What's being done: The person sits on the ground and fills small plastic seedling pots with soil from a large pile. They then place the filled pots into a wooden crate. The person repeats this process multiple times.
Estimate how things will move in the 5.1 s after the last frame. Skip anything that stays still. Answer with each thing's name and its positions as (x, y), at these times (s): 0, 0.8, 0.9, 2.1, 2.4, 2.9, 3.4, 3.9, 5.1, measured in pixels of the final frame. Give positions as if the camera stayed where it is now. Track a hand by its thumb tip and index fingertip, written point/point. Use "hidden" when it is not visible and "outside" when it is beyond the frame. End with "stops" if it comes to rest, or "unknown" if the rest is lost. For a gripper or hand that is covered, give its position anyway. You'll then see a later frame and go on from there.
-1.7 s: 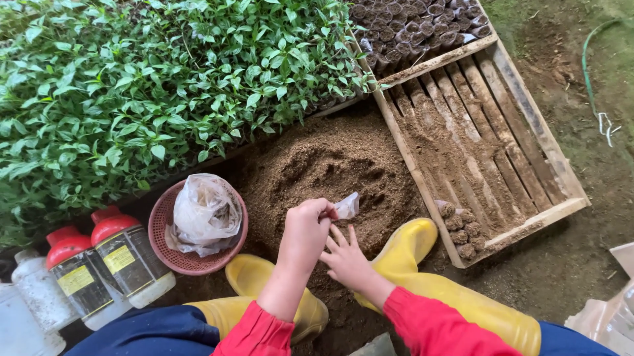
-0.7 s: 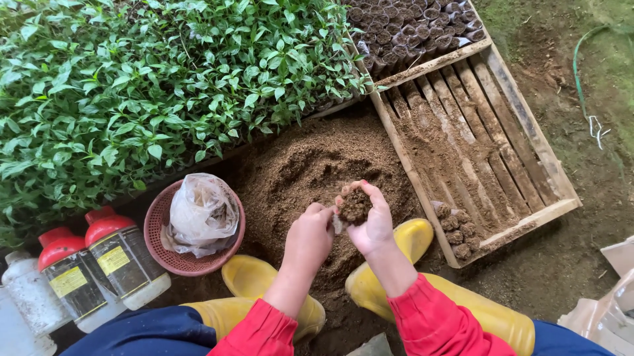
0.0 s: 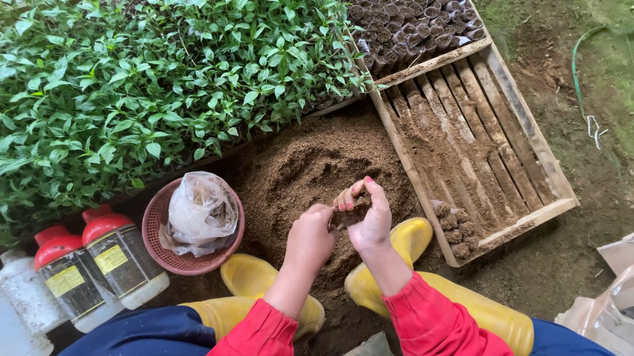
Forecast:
left hand: (331, 230)/(334, 221) (333, 225)/(338, 206) (333, 224)/(338, 205) (342, 229)/(340, 211) (345, 225)/(344, 205) (339, 228)/(343, 210) (340, 230)/(339, 212) (343, 223)/(342, 203) (338, 230)/(338, 203)
right hand: (371, 178)/(359, 194) (345, 202)/(343, 195) (335, 214)/(339, 200) (349, 239)/(359, 220) (351, 217)/(349, 208) (368, 173)/(361, 189) (365, 177)/(353, 198) (342, 213)/(351, 192) (342, 233)/(344, 221)

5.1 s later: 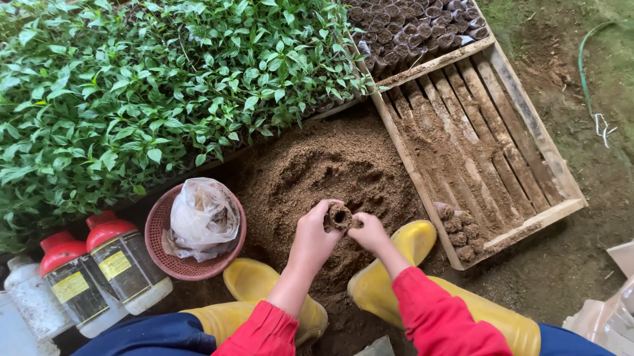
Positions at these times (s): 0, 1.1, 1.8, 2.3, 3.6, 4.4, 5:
small clear plastic seedling pot: (339, 217) (342, 219) (466, 197) (436, 203) (447, 204) stops
left hand: (343, 233)/(342, 206) (341, 234)/(336, 196) (346, 253)/(352, 219) (345, 256)/(352, 229) (290, 271)/(295, 262) (321, 298)/(316, 297) (297, 287)/(292, 283)
right hand: (348, 236)/(349, 224) (358, 235)/(339, 198) (468, 207)/(463, 187) (454, 209)/(434, 195) (432, 221)/(412, 213) (281, 223)/(265, 214) (257, 217)/(229, 199)

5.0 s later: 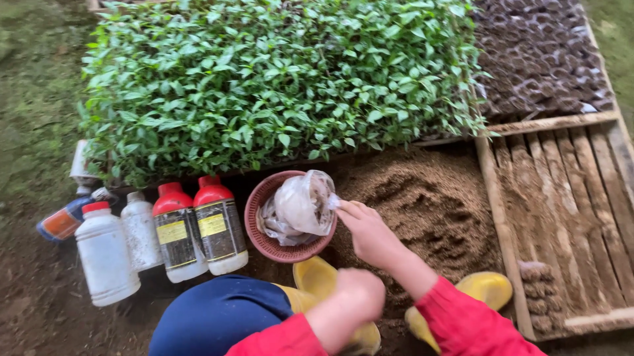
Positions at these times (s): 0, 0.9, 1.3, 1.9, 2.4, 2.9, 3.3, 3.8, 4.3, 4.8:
small clear plastic seedling pot: (334, 203) (401, 248) (389, 243) (401, 258) (407, 258) (410, 255) (407, 255) (410, 251) stops
left hand: (371, 308)/(364, 302) (389, 248)/(394, 245) (382, 244)/(391, 249) (394, 264)/(394, 256) (404, 265)/(401, 260) (405, 261)/(412, 251) (404, 261)/(410, 256) (404, 258)/(410, 257) (410, 262)/(417, 252) (414, 264)/(416, 251)
right hand: (356, 232)/(336, 208) (427, 270)/(411, 261) (381, 270)/(381, 246) (447, 226)/(438, 227) (453, 227)/(440, 245) (424, 247)/(424, 249) (409, 255)/(421, 246) (413, 255)/(425, 247) (444, 237)/(442, 239) (455, 240)/(432, 247)

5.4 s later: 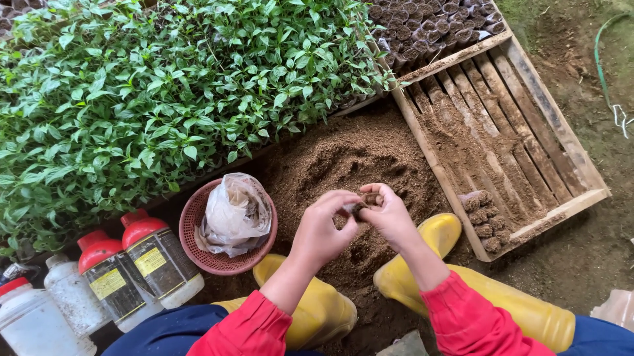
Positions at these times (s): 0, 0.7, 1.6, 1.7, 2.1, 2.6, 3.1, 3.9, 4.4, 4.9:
left hand: (352, 221)/(363, 201) (353, 230)/(355, 207) (352, 230)/(352, 209) (353, 230)/(354, 210) (351, 235)/(353, 212) (350, 232)/(360, 209) (360, 238)/(361, 210) (353, 234)/(358, 209) (355, 234)/(359, 208) (362, 237)/(365, 209)
right hand: (351, 210)/(362, 188) (358, 205)/(356, 199) (372, 218)/(370, 210) (377, 201)/(376, 193) (372, 182)/(368, 188) (356, 223)/(363, 206) (374, 191)/(379, 193) (376, 224)/(360, 182) (369, 212)/(362, 188) (401, 202)/(399, 161)

